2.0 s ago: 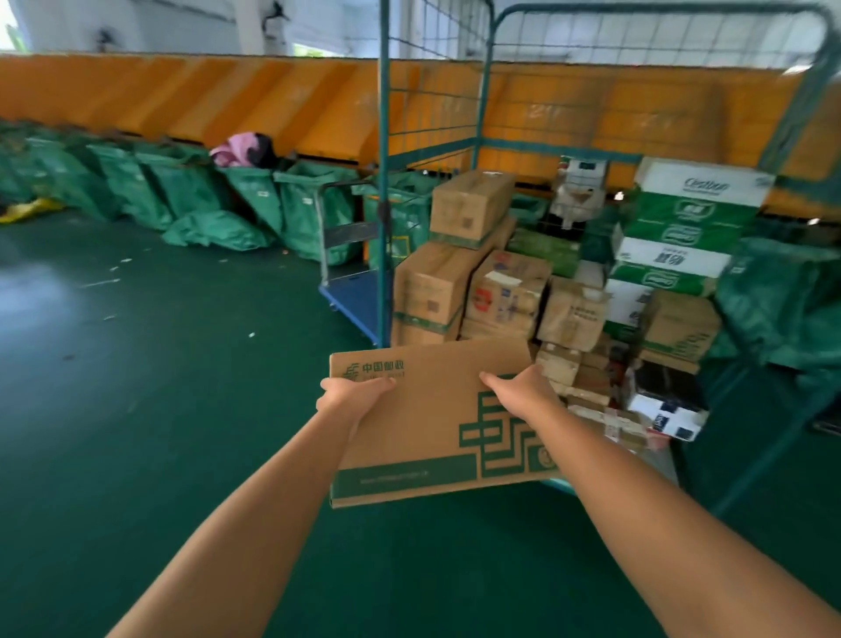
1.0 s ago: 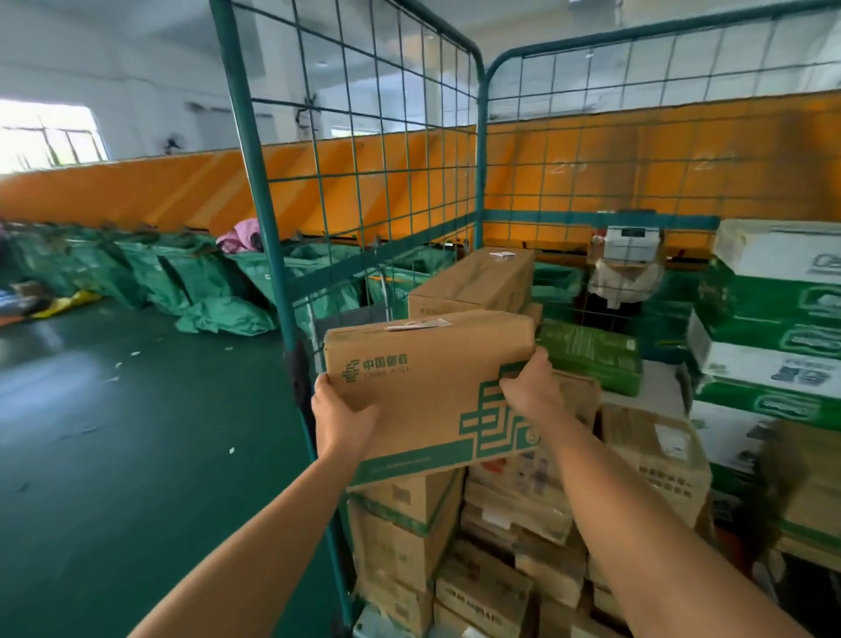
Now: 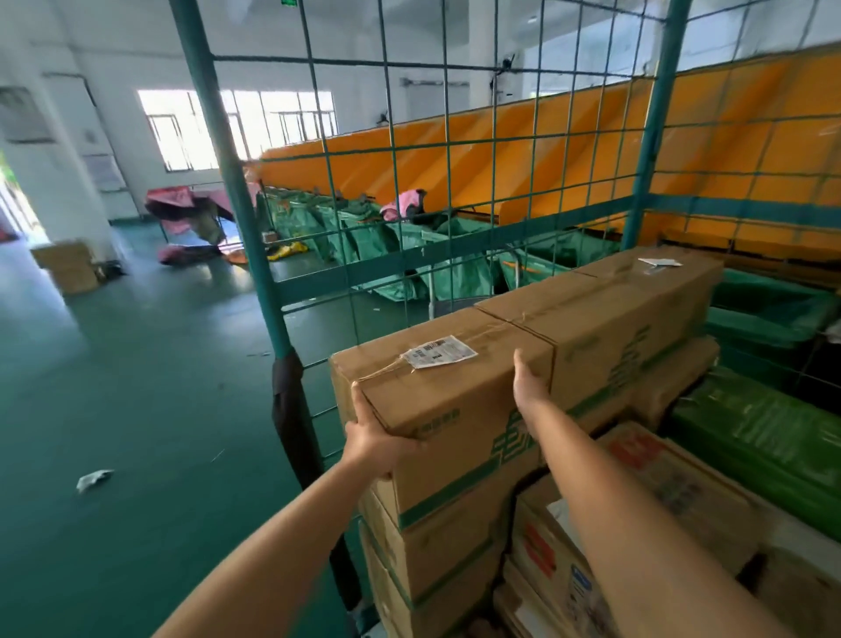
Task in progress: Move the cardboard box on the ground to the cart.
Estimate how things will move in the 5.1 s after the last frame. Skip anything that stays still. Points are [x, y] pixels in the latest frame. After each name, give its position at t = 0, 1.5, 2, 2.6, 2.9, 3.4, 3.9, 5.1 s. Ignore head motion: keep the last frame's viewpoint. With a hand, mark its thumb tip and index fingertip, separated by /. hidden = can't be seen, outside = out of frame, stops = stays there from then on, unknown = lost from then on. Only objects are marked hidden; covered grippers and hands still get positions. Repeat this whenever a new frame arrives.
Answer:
China Post cardboard box: [444, 414] [445, 446] [445, 446] hidden hidden hidden hidden hidden
left hand: [425, 450]/[350, 379] [300, 430]/[315, 414] [150, 637]/[176, 612] outside unknown
right hand: [512, 354]/[523, 378] [446, 375]/[446, 373] [331, 507]/[330, 503] outside outside outside outside outside

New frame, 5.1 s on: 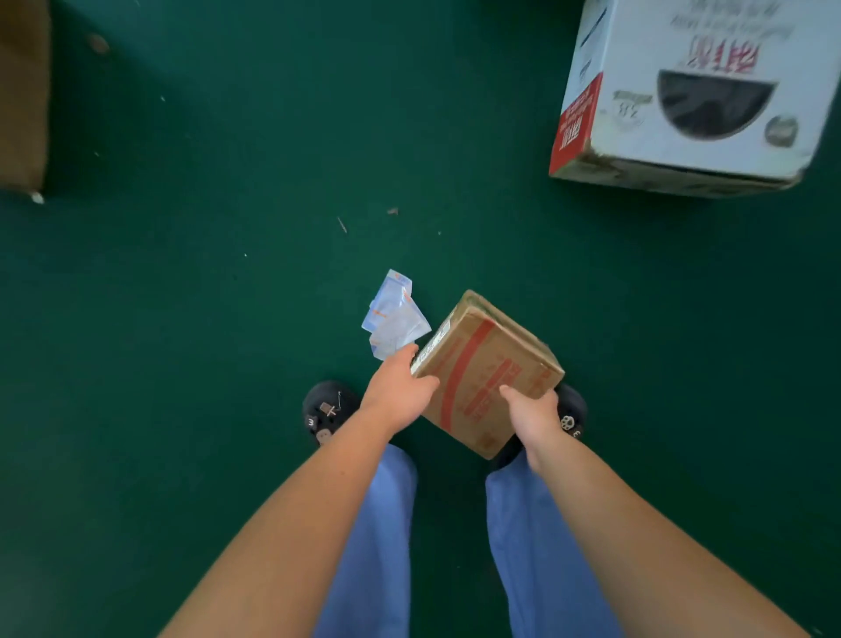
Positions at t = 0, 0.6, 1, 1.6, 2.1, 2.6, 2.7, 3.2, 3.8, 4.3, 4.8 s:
small cardboard box with red stripe: [486, 375] [455, 381] [197, 385] outside outside outside outside outside outside outside hidden
flat plain brown cardboard box: [21, 95] [21, 95] [21, 95] [21, 95] [21, 95] [8, 95] [31, 104] [99, 131] [94, 138] [76, 146] outside
left hand: [434, 376]/[427, 349] [412, 352]/[369, 342] [38, 364]/[140, 325] outside outside outside outside outside outside outside unknown
right hand: [505, 385]/[540, 393] [485, 360]/[526, 364] [266, 299]/[328, 299] outside outside outside outside outside outside outside unknown

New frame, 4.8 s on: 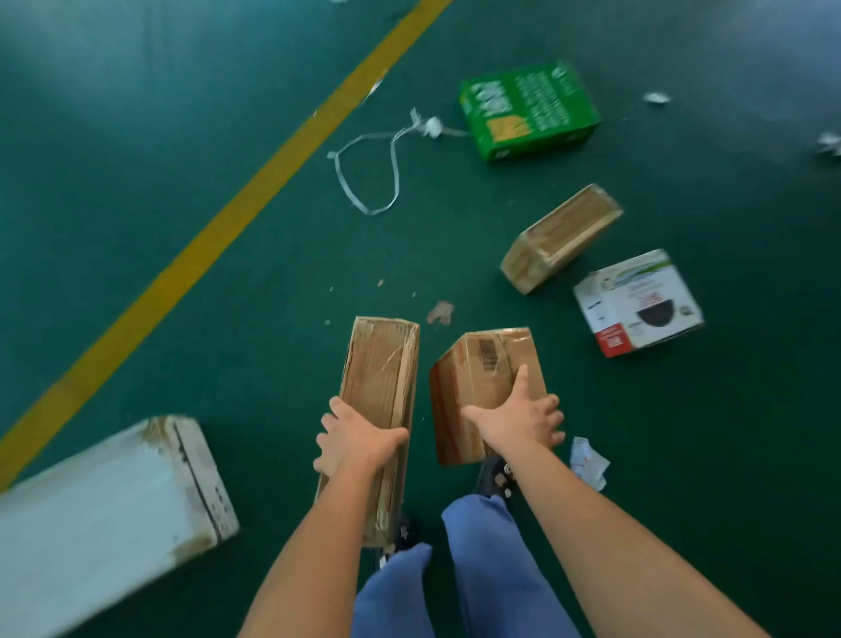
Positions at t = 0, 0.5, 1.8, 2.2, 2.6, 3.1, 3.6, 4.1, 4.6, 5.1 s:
small cardboard box with red stripe: [486, 392] outside hidden hidden hidden hidden hidden hidden hidden hidden
flat plain brown cardboard box: [372, 424] [653, 441] outside hidden hidden hidden hidden hidden hidden hidden
left hand: [408, 429]/[332, 397] [832, 551]/[706, 379] unknown
right hand: [471, 406]/[539, 367] outside unknown

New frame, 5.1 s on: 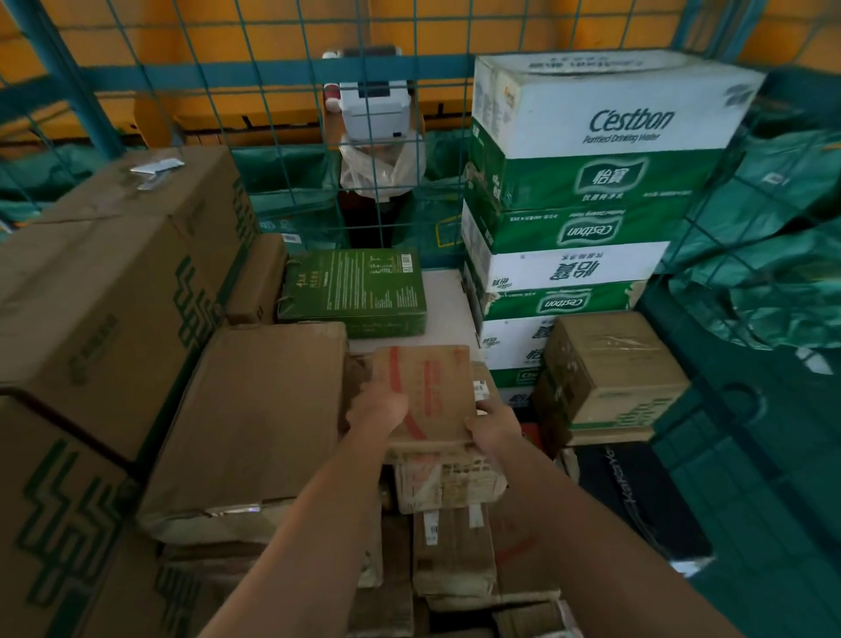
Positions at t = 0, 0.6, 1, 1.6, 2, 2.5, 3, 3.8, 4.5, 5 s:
small cardboard box with red stripe: [427, 397] [463, 535] [455, 544] [448, 548] [446, 536] stops
left hand: [393, 395]/[387, 397] [422, 539]/[394, 546] [433, 529]/[427, 538] [424, 522]/[423, 505] [441, 473]/[440, 484] [536, 614]/[541, 632] outside unknown
right hand: [469, 420]/[472, 404] [510, 535]/[521, 543] [491, 533]/[497, 538] [490, 526]/[490, 541] [504, 474]/[500, 485] outside unknown

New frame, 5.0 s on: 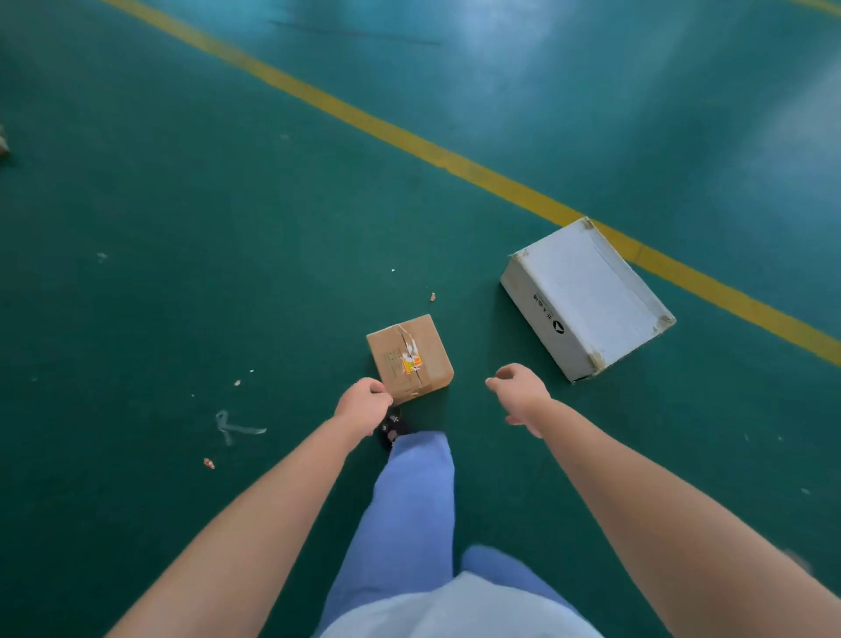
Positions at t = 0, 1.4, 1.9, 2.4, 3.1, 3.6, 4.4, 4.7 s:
cardboard box with torn yellow sticker: [410, 358] [394, 336] [342, 341] outside hidden hidden hidden hidden
left hand: [384, 398]/[387, 391] [371, 316]/[350, 332] [303, 351]/[295, 391] outside unknown
right hand: [492, 380]/[498, 376] [395, 305]/[414, 307] [312, 305]/[334, 296] outside/[194, 609] unknown

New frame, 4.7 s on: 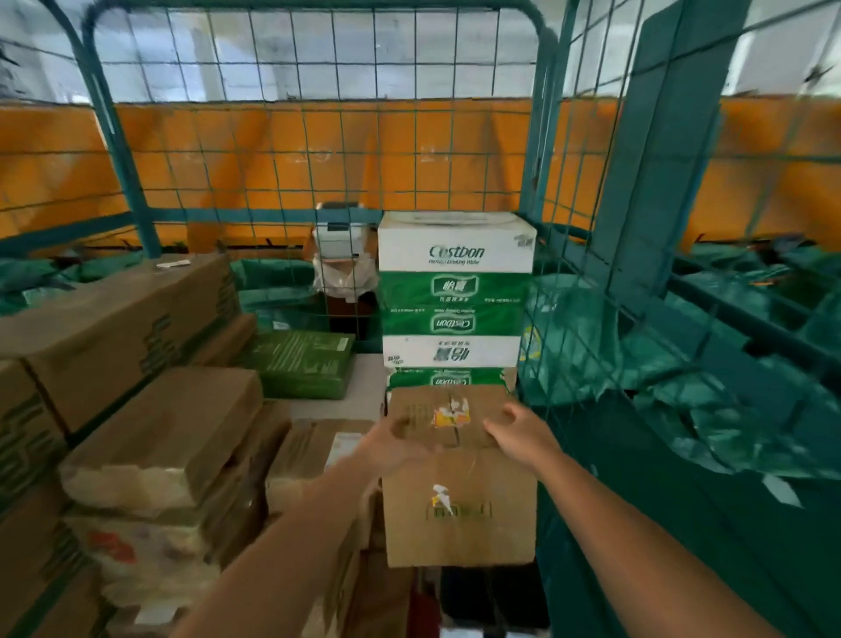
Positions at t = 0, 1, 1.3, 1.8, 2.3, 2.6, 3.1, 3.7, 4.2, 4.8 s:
cardboard box with torn yellow sticker: [457, 474] [495, 379] [495, 377] [493, 375] [499, 378] [499, 378] hidden hidden hidden hidden
left hand: [442, 442]/[417, 411] [491, 382]/[459, 353] [492, 381]/[459, 356] [449, 366]/[446, 353] [391, 375]/[398, 369] [295, 441]/[297, 437] outside unknown
right hand: [485, 409]/[501, 394] [499, 372]/[519, 360] [500, 370]/[519, 357] [511, 361]/[515, 345] [465, 360]/[458, 367] [378, 385]/[384, 394] outside unknown

